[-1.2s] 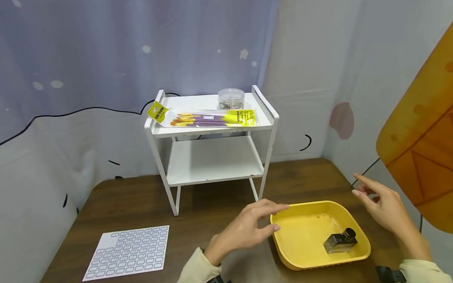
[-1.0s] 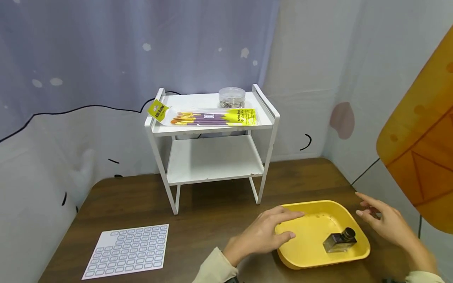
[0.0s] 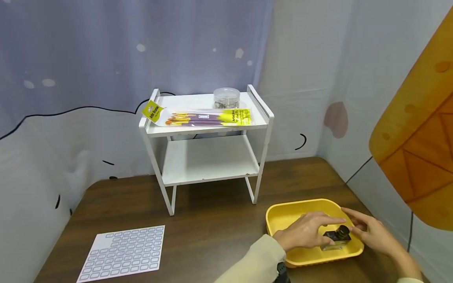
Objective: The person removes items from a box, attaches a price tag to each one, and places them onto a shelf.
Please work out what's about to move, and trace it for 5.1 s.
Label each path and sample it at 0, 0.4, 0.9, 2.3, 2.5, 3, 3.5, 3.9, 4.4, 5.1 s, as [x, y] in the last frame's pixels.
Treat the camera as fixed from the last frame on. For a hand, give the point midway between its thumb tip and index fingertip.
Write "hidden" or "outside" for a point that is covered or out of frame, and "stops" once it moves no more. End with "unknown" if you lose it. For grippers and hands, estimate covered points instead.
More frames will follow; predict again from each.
dark glass perfume bottle: [335, 239] [337, 238] [337, 237] [331, 236] [330, 228] [302, 214] [236, 219] [216, 230] stops
left hand: [336, 231] [336, 233] [337, 236] [329, 227] [328, 220] [299, 205] [235, 213] [215, 223] [213, 223] [210, 224]

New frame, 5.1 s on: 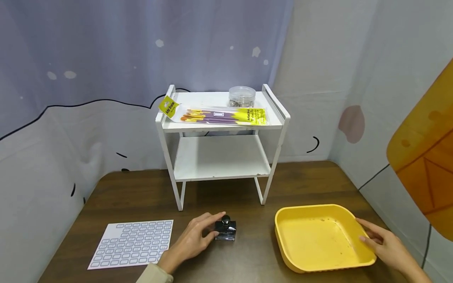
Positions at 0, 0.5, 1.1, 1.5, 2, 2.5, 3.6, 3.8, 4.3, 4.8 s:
sheet of blue-bordered price labels: [134, 243] [134, 243] [134, 243] [134, 243] [136, 245] [138, 244] [180, 241] [199, 241] [214, 244] [222, 247]
left hand: [219, 222] [219, 222] [164, 212] [119, 230] [118, 232] [119, 230] [150, 213] [171, 213] [183, 215] [192, 224]
right hand: [354, 227] [353, 226] [352, 204] [327, 200] [294, 207] [288, 213] [232, 218] [230, 220] [244, 223] [254, 221]

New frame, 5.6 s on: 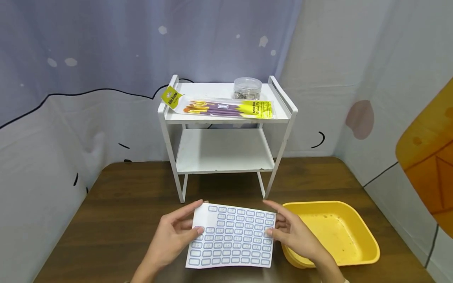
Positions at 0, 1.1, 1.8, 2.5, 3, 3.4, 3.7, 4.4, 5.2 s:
sheet of blue-bordered price labels: [231, 237] [233, 252] [235, 252] [234, 246] [232, 247] [231, 247] stops
left hand: [202, 214] [226, 223] [227, 224] [225, 220] [226, 221] [228, 222] [228, 221] [225, 220] [223, 219]
right hand: [261, 214] [229, 217] [232, 216] [232, 216] [232, 215] [234, 215] [234, 214] [229, 216] [230, 214]

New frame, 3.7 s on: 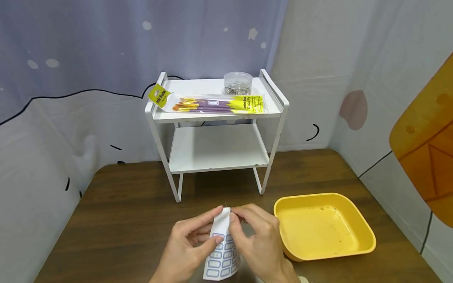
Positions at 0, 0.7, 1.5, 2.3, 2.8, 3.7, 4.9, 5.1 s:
sheet of blue-bordered price labels: [223, 248] [222, 248] [220, 246] [223, 243] [207, 242] [155, 243] stops
small white price sticker: [226, 207] [225, 205] [226, 206] [231, 210] [233, 209] [251, 207] [248, 210] [249, 211]
left hand: [221, 220] [219, 219] [216, 218] [211, 218] [188, 219] [128, 223] [173, 212] [199, 216]
right hand: [228, 213] [222, 215] [224, 213] [230, 212] [236, 210] [253, 207] [250, 211] [251, 211]

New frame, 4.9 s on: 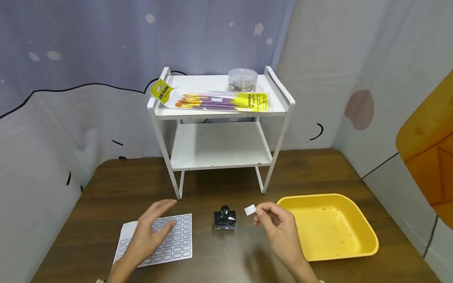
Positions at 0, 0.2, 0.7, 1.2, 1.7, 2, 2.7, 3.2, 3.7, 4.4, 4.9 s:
small white price sticker: [250, 210] [251, 211] [251, 211] [249, 212] [244, 215] [243, 213] [239, 213] [238, 214] [238, 215] [235, 216] [233, 216]
left hand: [174, 209] [200, 214] [219, 216] [220, 213] [219, 211] [221, 211] [228, 208] [228, 209] [228, 209] [227, 209] [224, 209]
right hand: [252, 210] [254, 211] [253, 212] [251, 212] [246, 215] [245, 213] [239, 215] [237, 217] stops

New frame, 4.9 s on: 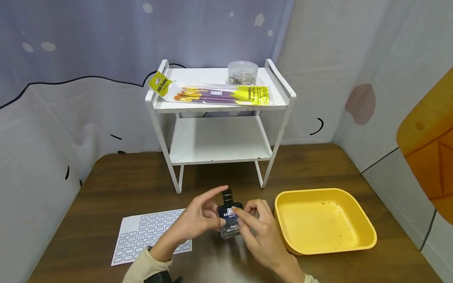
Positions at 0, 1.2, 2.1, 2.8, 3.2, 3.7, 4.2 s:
dark glass perfume bottle: [231, 217] [230, 213] [223, 166] [224, 152] [220, 145] [219, 139] [219, 137]
small white price sticker: [232, 211] [232, 210] [224, 165] [225, 151] [222, 145] [221, 139] [221, 137]
left hand: [224, 203] [225, 201] [217, 158] [218, 145] [215, 138] [213, 132] [212, 130]
right hand: [235, 212] [284, 113] stops

